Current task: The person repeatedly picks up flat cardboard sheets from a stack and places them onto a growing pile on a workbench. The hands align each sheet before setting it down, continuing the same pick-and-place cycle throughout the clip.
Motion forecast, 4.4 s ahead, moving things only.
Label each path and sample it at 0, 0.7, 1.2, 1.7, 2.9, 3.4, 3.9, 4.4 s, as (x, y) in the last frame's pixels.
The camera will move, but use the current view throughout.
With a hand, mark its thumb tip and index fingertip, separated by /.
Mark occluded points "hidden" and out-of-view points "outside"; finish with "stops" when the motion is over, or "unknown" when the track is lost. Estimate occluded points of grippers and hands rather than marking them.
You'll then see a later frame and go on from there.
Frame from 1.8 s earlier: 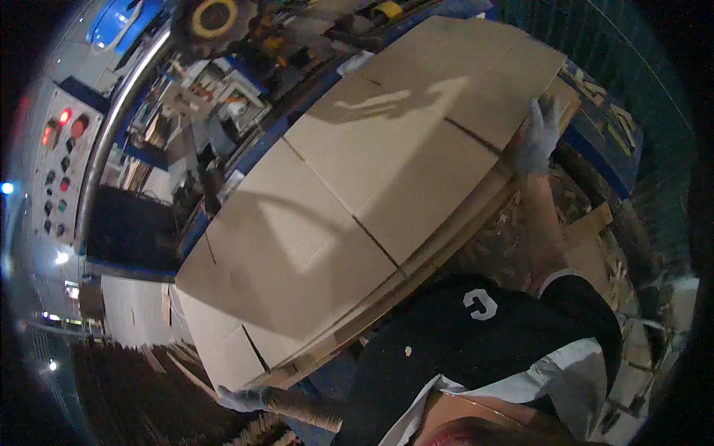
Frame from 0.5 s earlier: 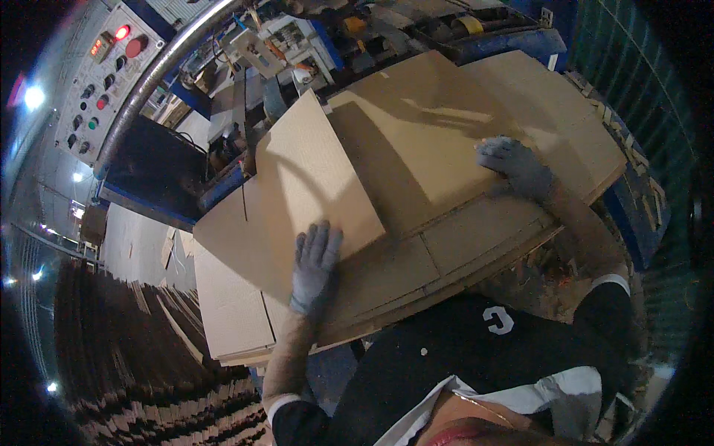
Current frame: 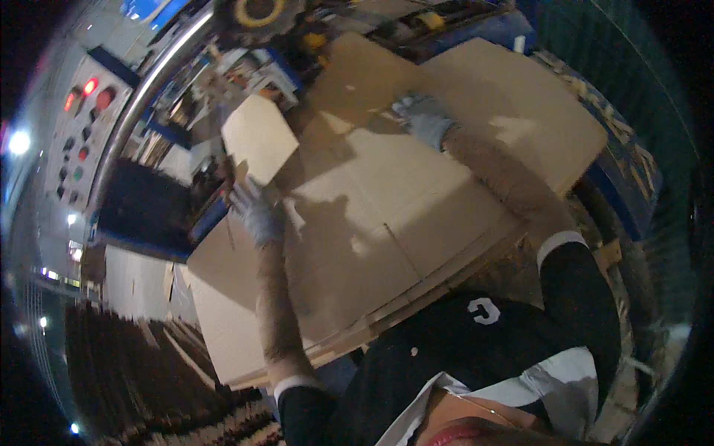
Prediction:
slotted brown cardboard sheet: (377, 212) (375, 208) (392, 207) (375, 221) (322, 114) hidden hidden hidden
slotted brown cardboard sheet: hidden hidden hidden (229, 291) (229, 291) (370, 216) (356, 210) (377, 239)
left hand: (273, 196)/(248, 176) (217, 357)/(218, 362) (210, 363)/(209, 353) (333, 314)/(337, 292) (232, 279)/(208, 281) (207, 361)/(198, 362) (190, 363)/(191, 352) (316, 329)/(308, 309)
right hand: (399, 124)/(397, 104) (564, 137)/(579, 129) (595, 82)/(600, 60) (481, 261)/(468, 243) (474, 132)/(482, 117) (537, 148)/(550, 135) (576, 117)/(574, 99) (490, 260)/(473, 251)

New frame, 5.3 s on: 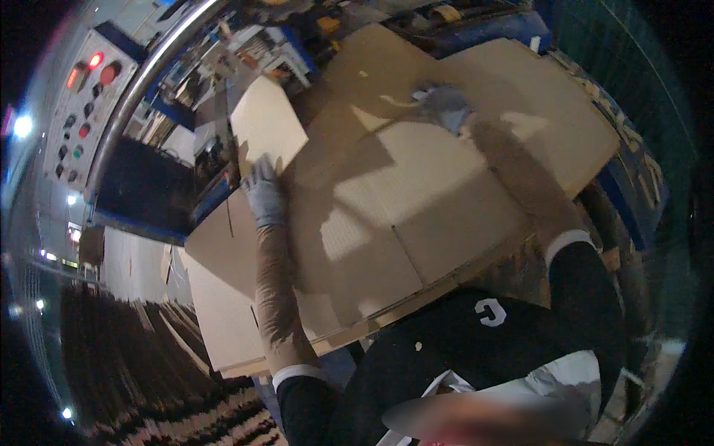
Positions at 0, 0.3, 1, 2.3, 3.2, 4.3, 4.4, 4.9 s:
slotted brown cardboard sheet: (329, 123) (328, 70) hidden hidden hidden hidden hidden hidden
slotted brown cardboard sheet: (385, 212) (385, 212) (385, 202) (371, 186) (357, 169) hidden hidden hidden
slotted brown cardboard sheet: hidden hidden hidden (394, 268) (394, 268) (387, 199) (384, 198) (408, 211)
left hand: (277, 181)/(264, 159) (249, 249)/(220, 240) (186, 363)/(170, 360) (301, 269)/(284, 248) (335, 273)/(309, 239) (217, 343)/(214, 353) (210, 351)/(211, 355) (219, 363)/(211, 354)
right hand: (413, 109)/(406, 99) (483, 122)/(490, 104) (568, 133)/(578, 122) (500, 140)/(498, 125) (501, 193)/(485, 148) (551, 168)/(571, 152) (552, 159)/(570, 148) (614, 150)/(620, 131)

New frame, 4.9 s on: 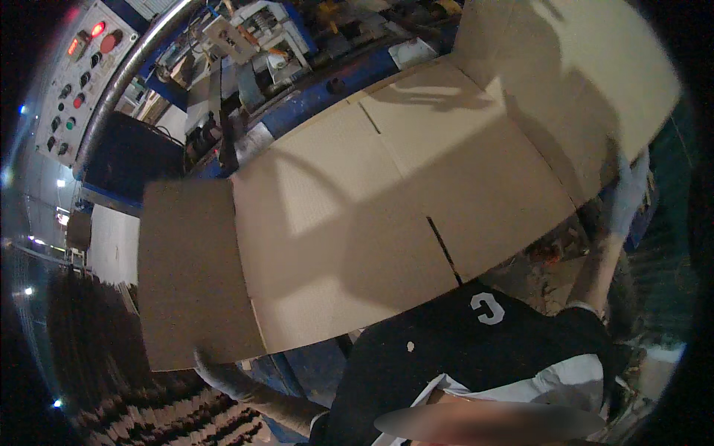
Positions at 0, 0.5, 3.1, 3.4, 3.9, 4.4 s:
slotted brown cardboard sheet: (407, 190) (379, 195) hidden hidden hidden hidden
slotted brown cardboard sheet: hidden (219, 277) (241, 169) (420, 199) (412, 202) (378, 200)
left hand: (202, 350)/(194, 340) (325, 296)/(328, 269) (251, 356)/(227, 310) (200, 361)/(196, 337) (218, 334)/(210, 323) (316, 313)/(320, 287)
right hand: (610, 150)/(617, 133) (498, 227)/(484, 217) (502, 37)/(532, 4) (509, 262)/(514, 250) (638, 174)/(642, 156) (483, 260)/(466, 244)

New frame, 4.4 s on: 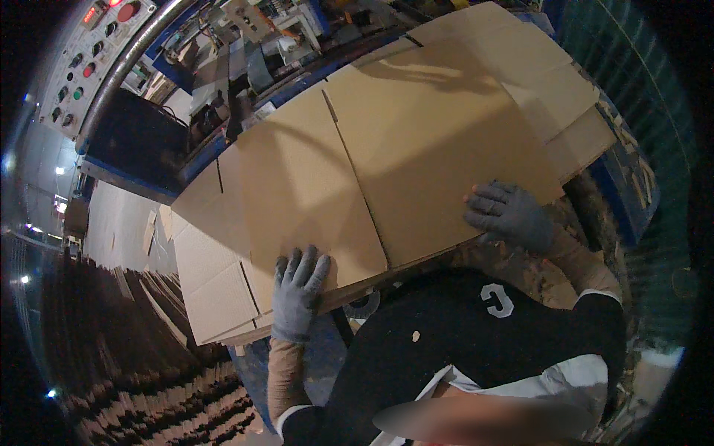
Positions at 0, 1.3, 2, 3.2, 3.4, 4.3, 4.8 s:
slotted brown cardboard sheet: (385, 173) (378, 138) (383, 178) (330, 49) hidden hidden hidden
slotted brown cardboard sheet: (218, 245) (218, 245) (218, 245) (380, 168) (381, 168) (398, 178) (371, 142)
left hand: (318, 284)/(325, 256) (300, 250)/(300, 220) (310, 279)/(301, 255) (220, 297)/(202, 306) (224, 301)/(207, 316) (300, 288)/(286, 265) (316, 238)/(314, 207)
right hand: (487, 234)/(471, 216) (449, 27)/(461, 28) (435, 57)/(435, 37) (577, 130)/(582, 124) (578, 139)/(580, 129) (516, 220)/(504, 205) (488, 169)/(476, 137)

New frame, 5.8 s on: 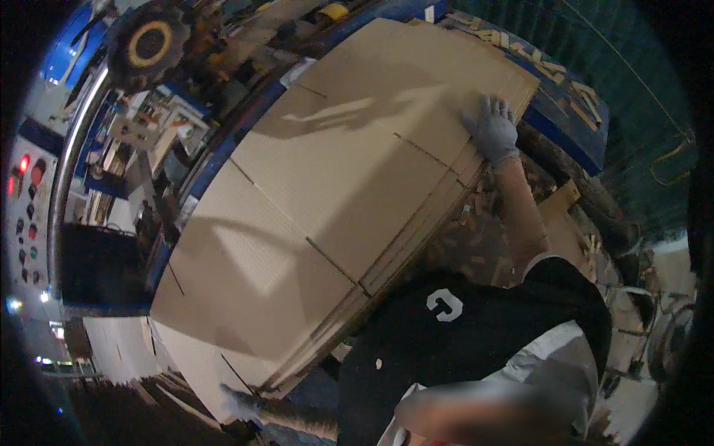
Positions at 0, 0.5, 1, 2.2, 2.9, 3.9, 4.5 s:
slotted brown cardboard sheet: (307, 217) (269, 254) (292, 255) (249, 158) (236, 106) hidden hidden
slotted brown cardboard sheet: hidden hidden hidden (317, 221) (296, 212) (301, 214) (307, 220)
left hand: (219, 382)/(220, 405) (196, 394)/(193, 402) (220, 399)/(213, 389) (213, 239)/(193, 234) (216, 388)/(215, 400) (178, 421)/(171, 411) (190, 411)/(184, 403)
right hand: (469, 117)/(489, 99) (490, 46)/(498, 36) (504, 123)/(505, 100) (300, 155)/(291, 130) (403, 133)/(411, 107) (461, 106)/(462, 84) (503, 76)/(499, 61)

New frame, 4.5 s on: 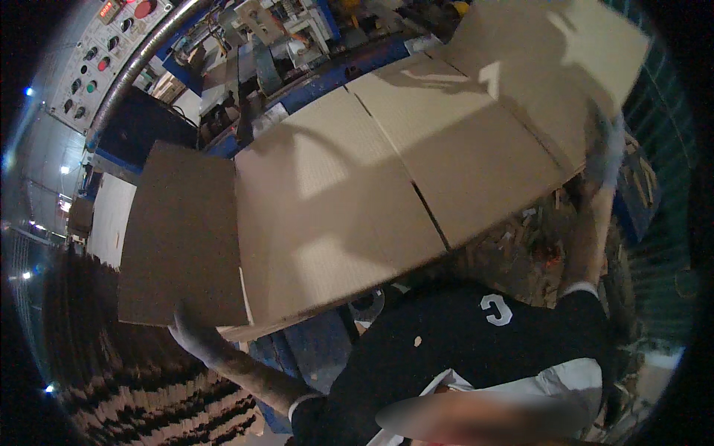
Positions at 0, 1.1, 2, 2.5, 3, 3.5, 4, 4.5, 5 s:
slotted brown cardboard sheet: (396, 162) (357, 84) hidden hidden hidden hidden hidden hidden hidden
slotted brown cardboard sheet: hidden (391, 175) (385, 153) (395, 177) (381, 144) (367, 118) (348, 53) hidden hidden
slotted brown cardboard sheet: hidden hidden hidden (547, 91) (547, 91) (547, 91) (547, 91) (428, 150) (394, 148)
left hand: (179, 305)/(175, 295) (295, 134)/(293, 111) (198, 316)/(192, 324) (215, 292)/(211, 281) (317, 242)/(327, 214) (296, 212)/(295, 182) (274, 179)/(247, 162) (203, 309)/(199, 307) (143, 311)/(142, 305)
right hand: (593, 117)/(593, 104) (436, 99)/(434, 79) (581, 86)/(576, 80) (544, 183)/(533, 158) (483, 192)/(468, 168) (454, 166)/(443, 142) (446, 104)/(451, 83) (547, 152)/(564, 140) (558, 130)/(574, 120)

